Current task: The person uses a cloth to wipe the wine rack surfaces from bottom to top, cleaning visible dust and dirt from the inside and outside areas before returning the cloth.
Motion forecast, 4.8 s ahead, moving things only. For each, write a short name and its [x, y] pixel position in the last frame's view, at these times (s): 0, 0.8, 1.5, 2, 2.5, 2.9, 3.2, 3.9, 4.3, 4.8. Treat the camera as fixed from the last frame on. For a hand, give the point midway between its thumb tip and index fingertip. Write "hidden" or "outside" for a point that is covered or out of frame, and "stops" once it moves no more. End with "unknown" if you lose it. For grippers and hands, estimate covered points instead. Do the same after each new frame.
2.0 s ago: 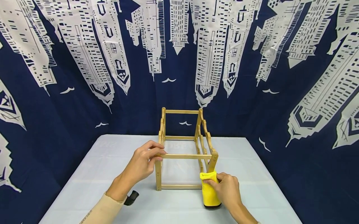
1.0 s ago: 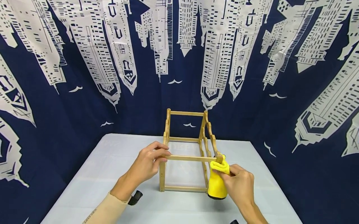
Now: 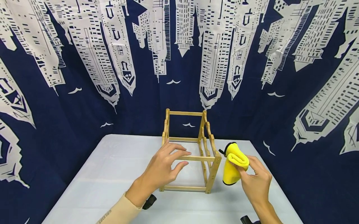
wooden wine rack: [186, 149] [186, 148] [180, 152] [180, 153] [181, 152] [183, 152] [188, 151] [196, 151] stops
yellow cloth with black trim: [234, 163] [238, 171] [234, 174] [230, 174] [225, 176] [223, 178] [220, 179] [187, 180] [172, 181] [171, 185]
left hand: [192, 159] [224, 157] [206, 165] [188, 166] [186, 164] [182, 162] [176, 160] [171, 154] stops
right hand: [241, 160] [245, 167] [240, 170] [236, 170] [231, 171] [228, 173] [225, 174] [193, 181] [177, 180] [170, 187]

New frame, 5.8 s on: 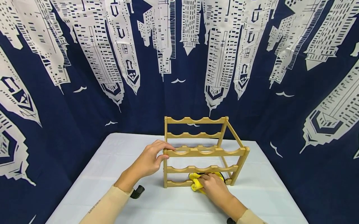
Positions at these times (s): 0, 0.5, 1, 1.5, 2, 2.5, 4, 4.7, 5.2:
yellow cloth with black trim: [200, 182] [215, 179] [221, 176] [201, 176] [187, 178] [188, 157] [177, 167] [201, 159] [189, 156]
left hand: [176, 154] [177, 153] [180, 149] [179, 148] [176, 145] [174, 143] stops
right hand: [203, 183] [220, 181] [226, 177] [201, 177] [190, 172] [193, 157] [179, 162] [196, 161] [180, 158]

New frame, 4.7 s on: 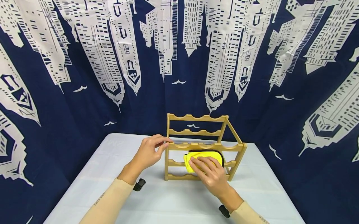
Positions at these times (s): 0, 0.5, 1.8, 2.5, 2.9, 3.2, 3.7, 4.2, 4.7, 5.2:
yellow cloth with black trim: [202, 160] [189, 158] [219, 163] [225, 158] [210, 128] [189, 141] [185, 149] [186, 151] [180, 146] [186, 149]
right hand: [197, 162] [181, 160] [221, 163] [231, 148] [216, 123] [193, 137] [181, 143] [183, 147] [177, 143] [185, 150]

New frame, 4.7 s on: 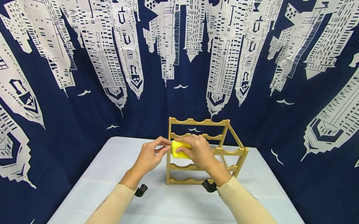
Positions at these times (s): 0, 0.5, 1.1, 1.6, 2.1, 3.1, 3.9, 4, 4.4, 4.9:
yellow cloth with black trim: [182, 149] [188, 153] [208, 152] [220, 152] [236, 149] [252, 162] [235, 180] [235, 187] [236, 189] [239, 185]
right hand: [179, 146] [187, 153] [208, 151] [221, 151] [241, 148] [261, 154] [240, 173] [238, 178] [239, 180] [247, 178]

